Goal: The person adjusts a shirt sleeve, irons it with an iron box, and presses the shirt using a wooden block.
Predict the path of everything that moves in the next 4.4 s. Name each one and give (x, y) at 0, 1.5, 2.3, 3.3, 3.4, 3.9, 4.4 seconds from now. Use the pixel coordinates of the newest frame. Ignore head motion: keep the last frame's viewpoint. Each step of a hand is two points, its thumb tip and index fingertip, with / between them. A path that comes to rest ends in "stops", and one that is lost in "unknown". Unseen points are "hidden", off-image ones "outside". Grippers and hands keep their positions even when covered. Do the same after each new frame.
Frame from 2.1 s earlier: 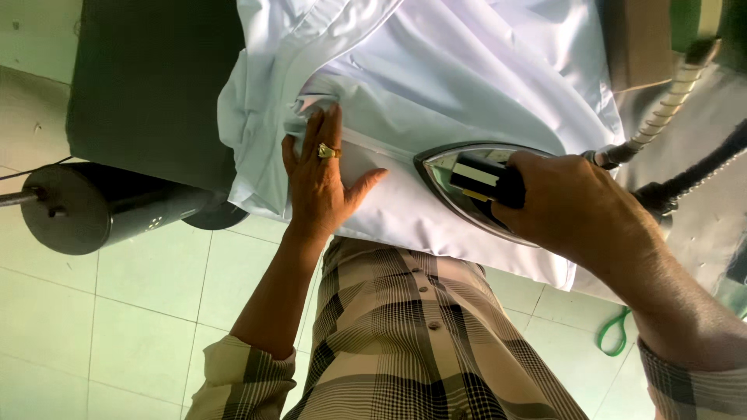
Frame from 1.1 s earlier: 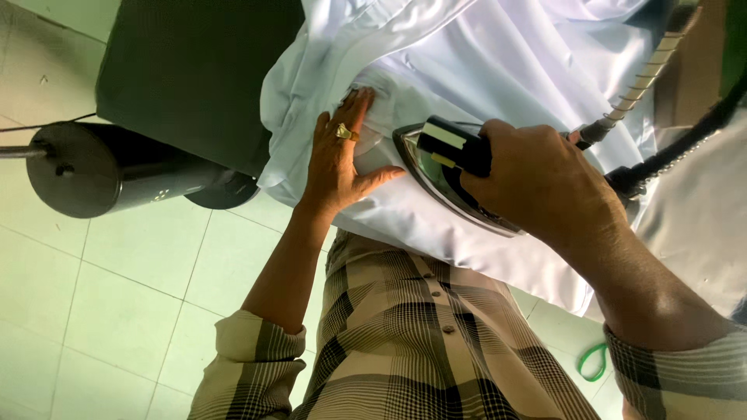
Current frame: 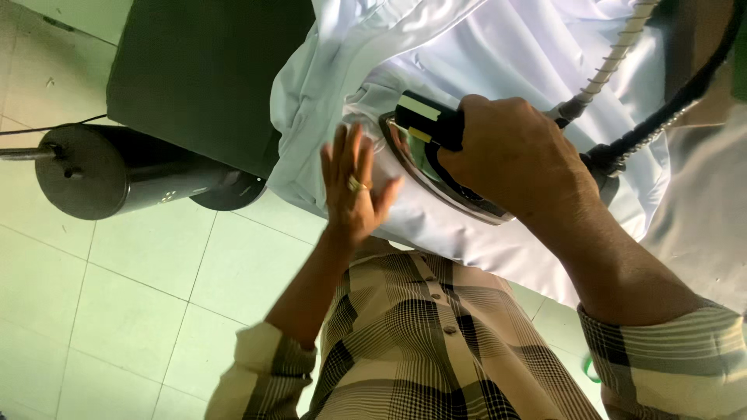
steam iron with black handle: (467, 166) (583, 219) (700, 285) outside outside (738, 297) (594, 216)
left hand: (399, 179)/(370, 141) (431, 190)/(435, 116) (435, 185)/(442, 121) (432, 181)/(439, 122) (432, 182)/(440, 123) (436, 185)/(444, 123) (429, 182)/(425, 101)
right hand: (438, 138)/(470, 134) (530, 189)/(554, 212) (654, 292)/(669, 290) (717, 282)/(723, 302) (722, 283)/(729, 302) (672, 285)/(688, 275) (546, 202)/(568, 224)

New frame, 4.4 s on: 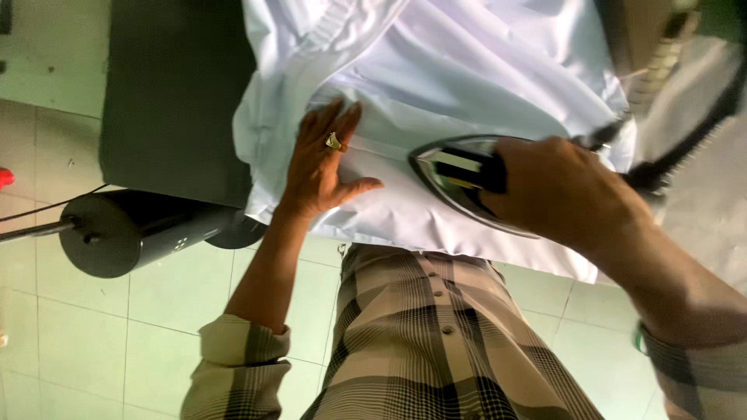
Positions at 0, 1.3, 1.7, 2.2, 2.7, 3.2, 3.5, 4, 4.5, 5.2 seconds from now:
steam iron with black handle: (490, 184) (488, 177) (629, 225) outside outside outside stops
wooden block: (642, 35) (642, 35) (642, 35) (642, 35) (642, 35) outside (659, 22) (515, 165) (379, 139) (500, 172)
left hand: (382, 184)/(358, 110) (382, 175)/(357, 112) (381, 169)/(366, 110) (386, 171)/(375, 112) (390, 169)/(375, 108) (384, 171)/(365, 112) (385, 168)/(366, 108) (379, 170)/(364, 104) (299, 154)/(300, 80) (377, 151)/(354, 98)
right hand: (487, 180)/(513, 197) (464, 168)/(501, 183) (657, 208)/(684, 227) outside outside (604, 9)/outside (640, 53)/(678, 18) (490, 201)/(487, 166) (367, 165)/(350, 127) (463, 202)/(457, 167)

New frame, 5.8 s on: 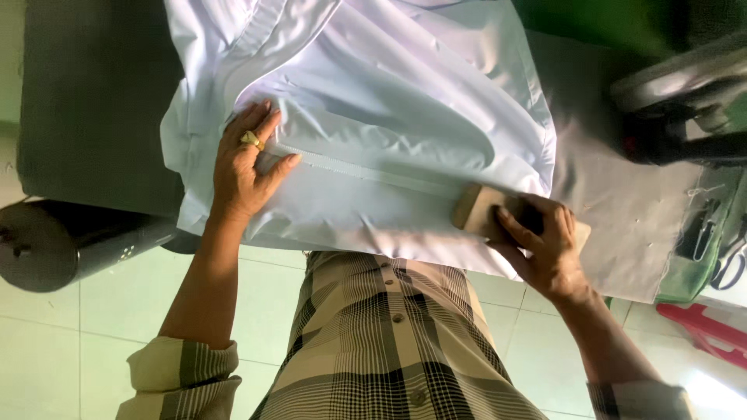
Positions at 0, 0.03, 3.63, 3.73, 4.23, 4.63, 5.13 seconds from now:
wooden block: (519, 219) (522, 216) (571, 25) stops
white shirt: (362, 123) (362, 123) hidden outside (268, 101) (267, 116) (261, 108)

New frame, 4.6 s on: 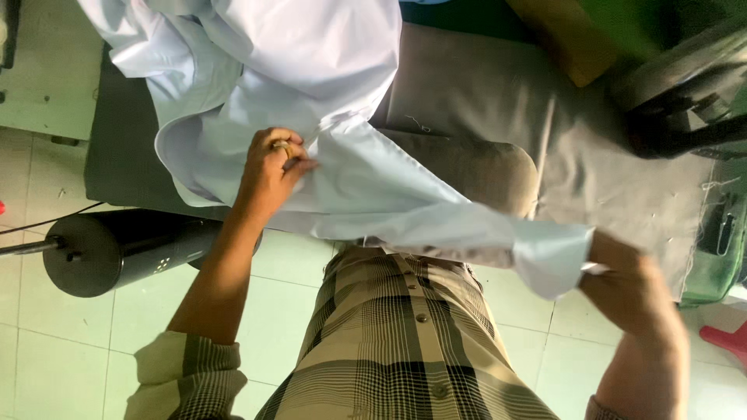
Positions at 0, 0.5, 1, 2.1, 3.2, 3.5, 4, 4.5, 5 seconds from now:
white shirt: (298, 117) (292, 112) (293, 120) (315, 100) (301, 113) (280, 93) (286, 118) (301, 132) (279, 128)
left hand: (315, 162)/(303, 157) (279, 172)/(274, 172) (184, 151)/(176, 162) (261, 122)/(257, 133) (301, 155)/(307, 150) (192, 85)/(194, 84) (266, 204)/(265, 212) (276, 229)/(277, 230) (363, 146)/(377, 130)
right hand: (558, 272)/(556, 244) (625, 234)/(628, 228) (598, 206)/(596, 211) (615, 223)/(616, 227) (679, 274)/(683, 271) (713, 178)/(700, 160) (686, 178)/(628, 188) (625, 223)/(617, 206) (469, 213)/(498, 168)

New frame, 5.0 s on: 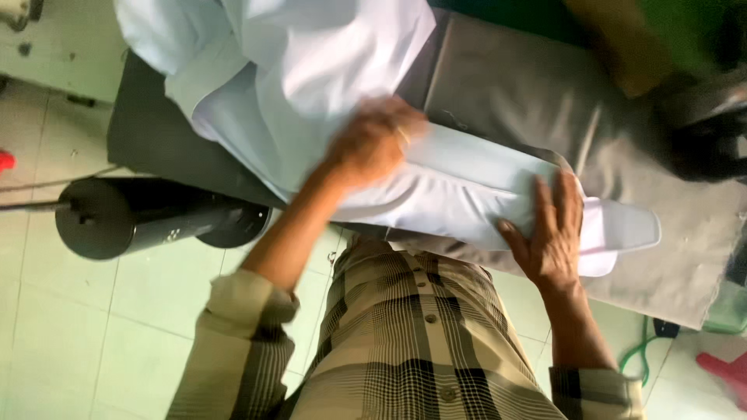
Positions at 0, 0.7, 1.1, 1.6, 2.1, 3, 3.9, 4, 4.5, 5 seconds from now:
white shirt: (315, 111) (308, 129) (303, 132) (282, 122) (313, 127) (324, 122) (323, 121) (322, 121) (328, 134) (297, 129)
left hand: (398, 138)/(415, 124) (363, 165)/(370, 146) (354, 116)/(345, 99) (280, 144)/(264, 148) (340, 100)/(339, 85) (560, 178)/(553, 167) (576, 175)/(563, 166) (575, 173)/(564, 163) (465, 189)/(474, 169) (336, 200)/(293, 160)
right hand: (502, 220)/(540, 177) (560, 177)/(568, 154) (586, 207)/(602, 198) (587, 230)/(601, 237) (625, 170)/(618, 164) (528, 239)/(513, 253) (573, 231)/(581, 231) (560, 236)/(569, 239) (533, 230)/(543, 234) (443, 152)/(465, 123)

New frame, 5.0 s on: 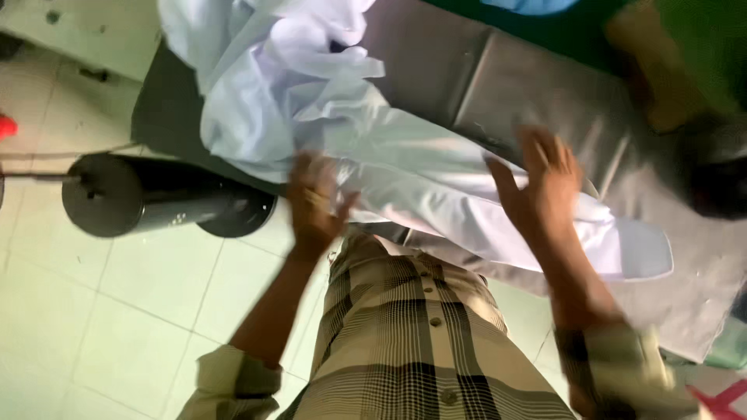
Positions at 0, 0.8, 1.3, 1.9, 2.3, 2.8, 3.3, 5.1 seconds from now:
white shirt: (338, 128) (333, 127) (353, 133) (375, 130) (368, 130) (358, 137) (335, 129) (331, 130)
left hand: (367, 202)/(331, 159) (403, 249)/(392, 213) (480, 220)/(483, 183) (492, 218)/(509, 179) (402, 189)/(390, 129) (374, 165)/(375, 160) (385, 166)/(365, 156) (412, 195)/(412, 151)
right hand: (480, 165)/(504, 139) (381, 108)/(379, 81) (588, 236)/(610, 204) (576, 230)/(592, 216) (588, 241)/(611, 224) (607, 256)/(613, 250) (630, 250)/(631, 251) (457, 236)/(488, 190)

